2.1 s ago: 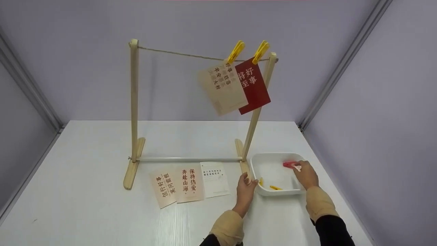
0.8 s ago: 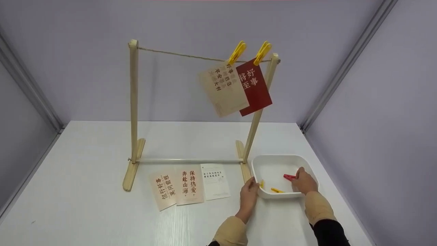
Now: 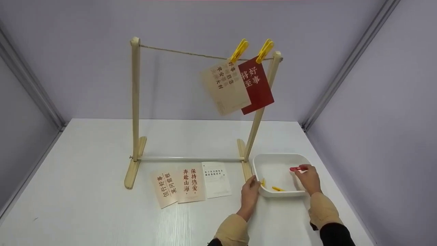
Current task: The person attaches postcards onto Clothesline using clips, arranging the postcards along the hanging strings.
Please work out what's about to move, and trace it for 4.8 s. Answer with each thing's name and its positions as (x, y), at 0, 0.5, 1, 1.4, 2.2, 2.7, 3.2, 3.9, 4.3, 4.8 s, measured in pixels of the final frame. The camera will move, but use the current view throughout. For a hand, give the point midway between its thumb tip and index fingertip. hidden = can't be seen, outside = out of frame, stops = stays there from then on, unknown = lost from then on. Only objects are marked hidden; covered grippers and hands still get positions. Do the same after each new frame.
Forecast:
red clothespin: (296, 169) (299, 168) (299, 170) (300, 170) (299, 170) (300, 171) (299, 171) (299, 163) (309, 123) (291, 40)
white postcard with small dark text: (216, 180) (216, 180) (216, 180) (216, 180) (218, 176) (218, 180) (214, 181) (208, 163) (208, 132) (203, 96)
left hand: (256, 179) (256, 179) (256, 179) (249, 173) (215, 175) (208, 176) (202, 175) (196, 156) (195, 132) (191, 98)
right hand: (296, 169) (299, 166) (299, 166) (298, 166) (299, 167) (299, 167) (298, 167) (300, 159) (313, 119) (297, 35)

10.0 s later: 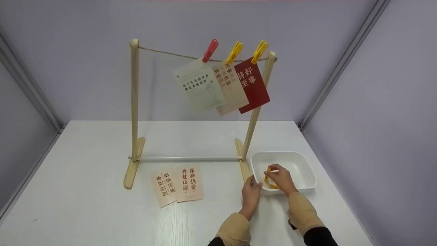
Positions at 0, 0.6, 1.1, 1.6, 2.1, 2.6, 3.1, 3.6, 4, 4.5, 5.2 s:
beige postcard reading 保持热爱 奔赴山海: (189, 182) (189, 182) (189, 182) (189, 182) (189, 183) (190, 183) (195, 181) (193, 179) (191, 171) (180, 143) (149, 116)
yellow clothespin: (268, 174) (269, 172) (269, 172) (268, 172) (269, 173) (269, 173) (269, 173) (268, 174) (269, 172) (279, 147) (268, 56)
left hand: (256, 180) (256, 179) (254, 179) (205, 176) (187, 177) (187, 170) (188, 168) (188, 166) (185, 158) (177, 131) (150, 102)
right hand: (266, 170) (267, 168) (268, 168) (268, 168) (268, 169) (268, 169) (268, 168) (268, 168) (268, 167) (279, 142) (271, 53)

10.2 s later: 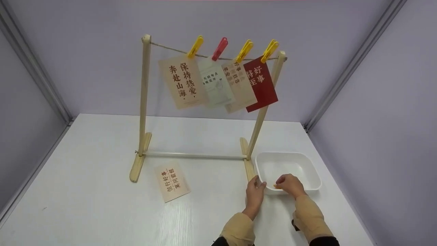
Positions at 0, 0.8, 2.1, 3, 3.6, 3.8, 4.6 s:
beige postcard reading 但行好事 莫问前程: (171, 182) (171, 182) (171, 182) (171, 180) (186, 179) (190, 178) (191, 182)
yellow clothespin: (277, 186) (278, 181) (286, 172) stops
left hand: (260, 179) (260, 179) (259, 179) (192, 173) (192, 179) (187, 181) (180, 180)
right hand: (276, 185) (278, 177) (285, 168) stops

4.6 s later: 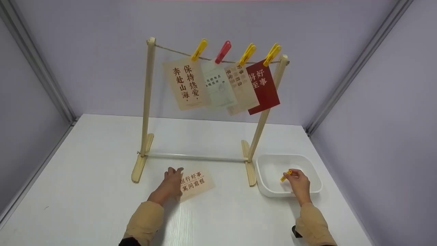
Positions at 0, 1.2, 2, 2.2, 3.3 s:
beige postcard reading 但行好事 莫问前程: (193, 183) (194, 163) (195, 173) (193, 172) (169, 119)
yellow clothespin: (286, 176) (286, 175) (285, 175) (286, 175) (292, 141)
left hand: (181, 182) (175, 160) (183, 164) (183, 162) (154, 113)
right hand: (286, 172) (286, 171) (286, 172) (286, 172) (295, 137)

